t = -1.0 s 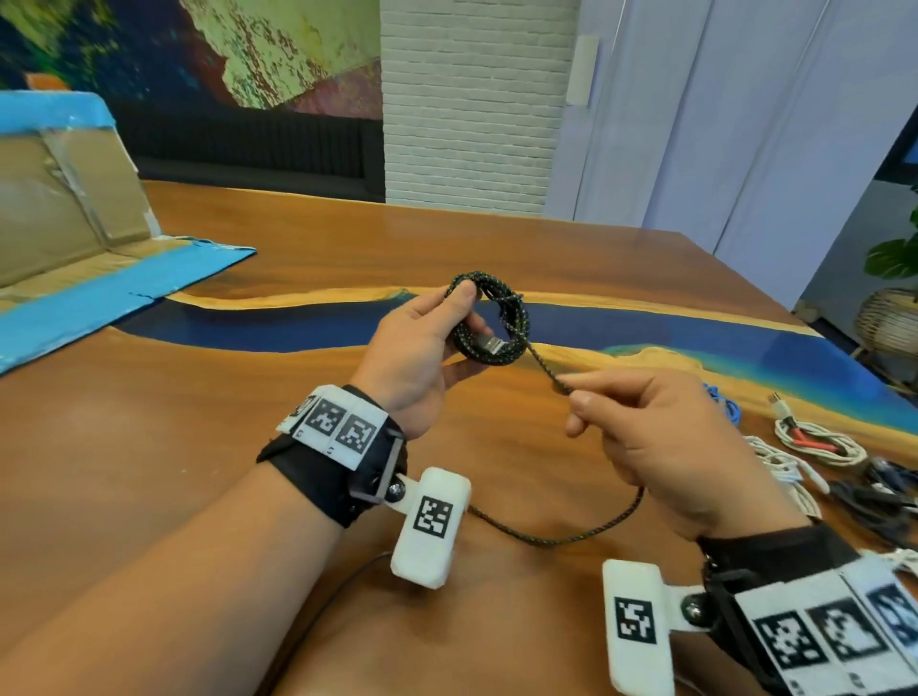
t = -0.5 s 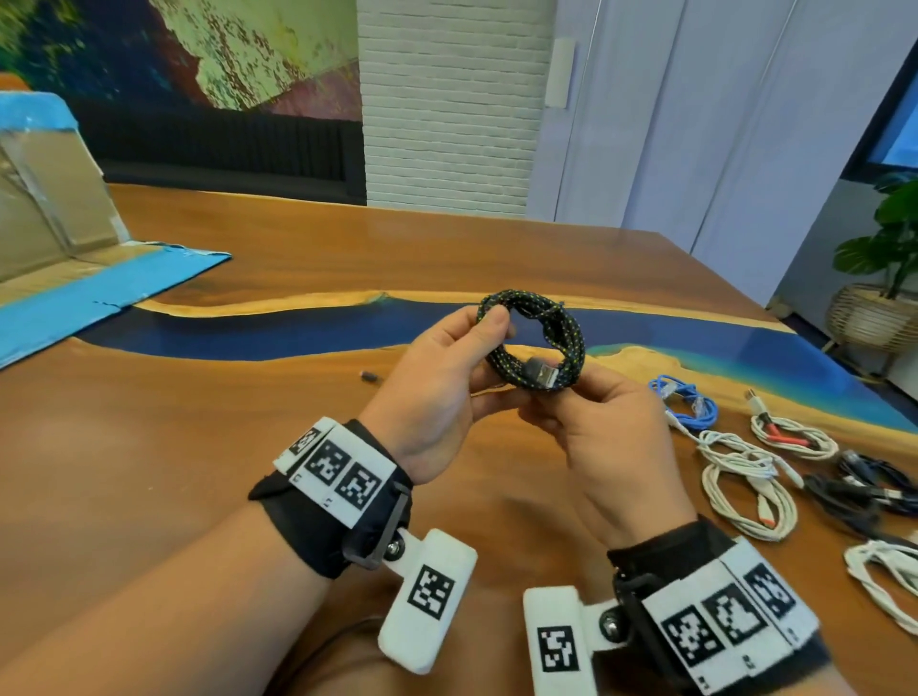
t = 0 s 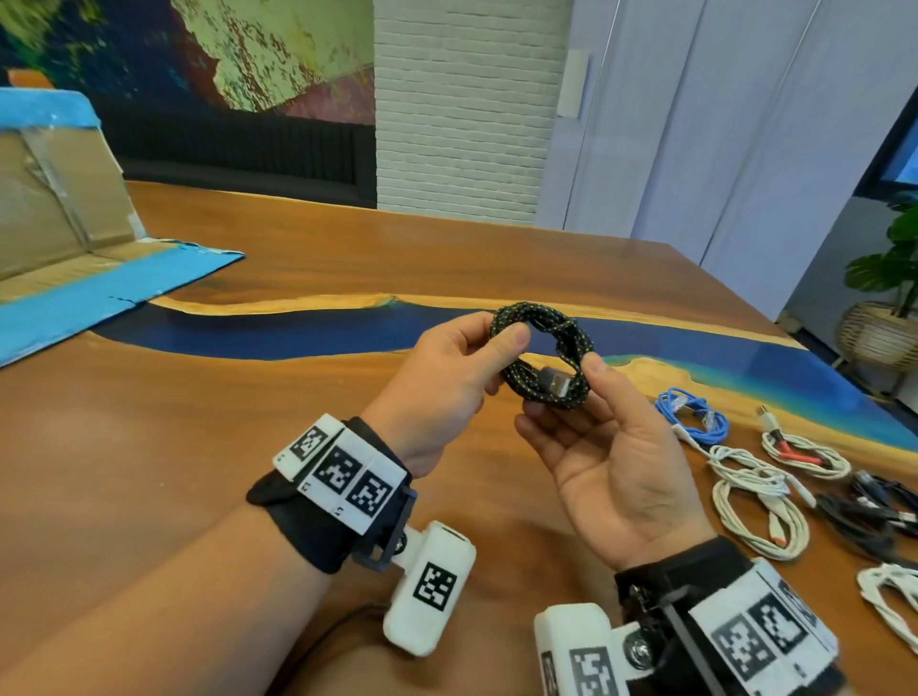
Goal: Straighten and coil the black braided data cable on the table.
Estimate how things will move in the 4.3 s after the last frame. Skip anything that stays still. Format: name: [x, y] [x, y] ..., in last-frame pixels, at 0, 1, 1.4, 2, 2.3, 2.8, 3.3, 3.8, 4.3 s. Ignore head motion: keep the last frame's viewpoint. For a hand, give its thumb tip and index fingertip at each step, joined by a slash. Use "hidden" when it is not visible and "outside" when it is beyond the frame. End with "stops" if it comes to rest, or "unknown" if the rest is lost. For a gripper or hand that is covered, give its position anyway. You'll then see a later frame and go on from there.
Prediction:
black braided data cable: [542, 354] [549, 381] [589, 369] [588, 354] [559, 366] [531, 387] [525, 401] [533, 392] [544, 391]
left hand: [524, 329]/[518, 359] [548, 375]/[545, 389] [450, 292]/[477, 314] [447, 336]/[476, 326] [482, 364]/[504, 371] [549, 396]/[533, 345] [522, 341]/[543, 350] [393, 291]/[415, 282] [498, 387]/[511, 401]
right hand: [586, 368]/[548, 365] [564, 384]/[563, 367] [608, 377]/[607, 365] [613, 370]/[617, 344] [593, 386]/[586, 358] [556, 395]/[541, 382] [544, 404]/[531, 393] [564, 398]/[547, 373] [585, 391]/[550, 372]

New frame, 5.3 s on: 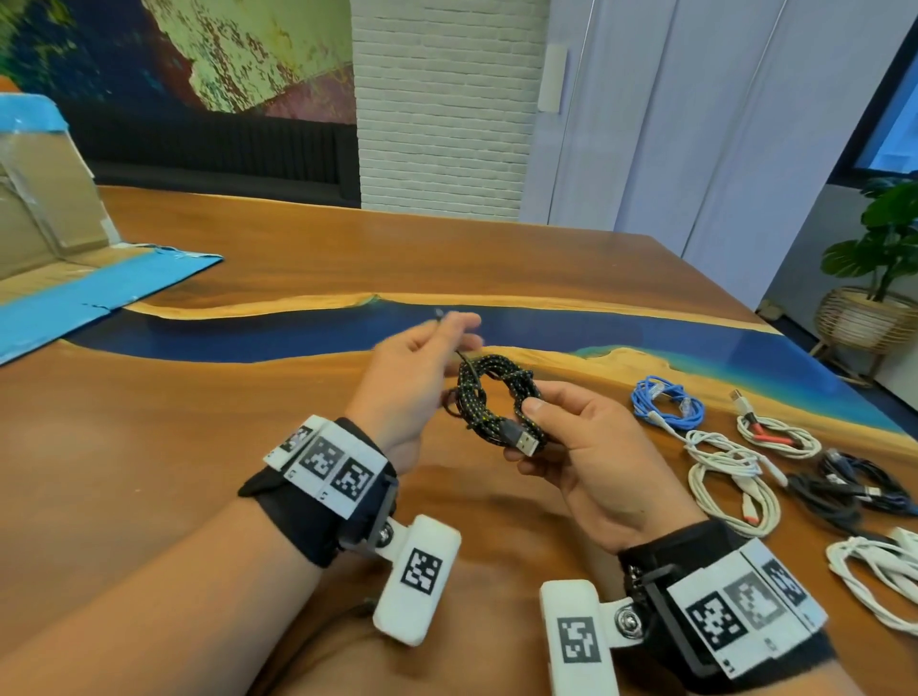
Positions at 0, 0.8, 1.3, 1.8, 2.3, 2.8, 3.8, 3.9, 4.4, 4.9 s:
black braided data cable: [498, 400] [519, 378] [526, 383] [520, 390] [518, 392] [526, 413] [504, 431] [513, 436] [625, 452] [639, 459]
left hand: [452, 312]/[478, 321] [502, 378]/[507, 397] [505, 384]/[506, 381] [504, 395]/[523, 379] [507, 369]/[512, 354] [511, 375]/[528, 357] [512, 383]/[536, 367] [519, 387]/[545, 375] [494, 353]/[512, 363] [493, 364]/[510, 379]
right hand: [523, 405]/[508, 389] [553, 388]/[520, 371] [551, 393]/[527, 379] [543, 398]/[521, 389] [531, 402]/[521, 358] [538, 388]/[532, 359] [527, 391]/[533, 380] [537, 387]/[535, 382] [635, 408]/[627, 413] [814, 344]/[800, 351]

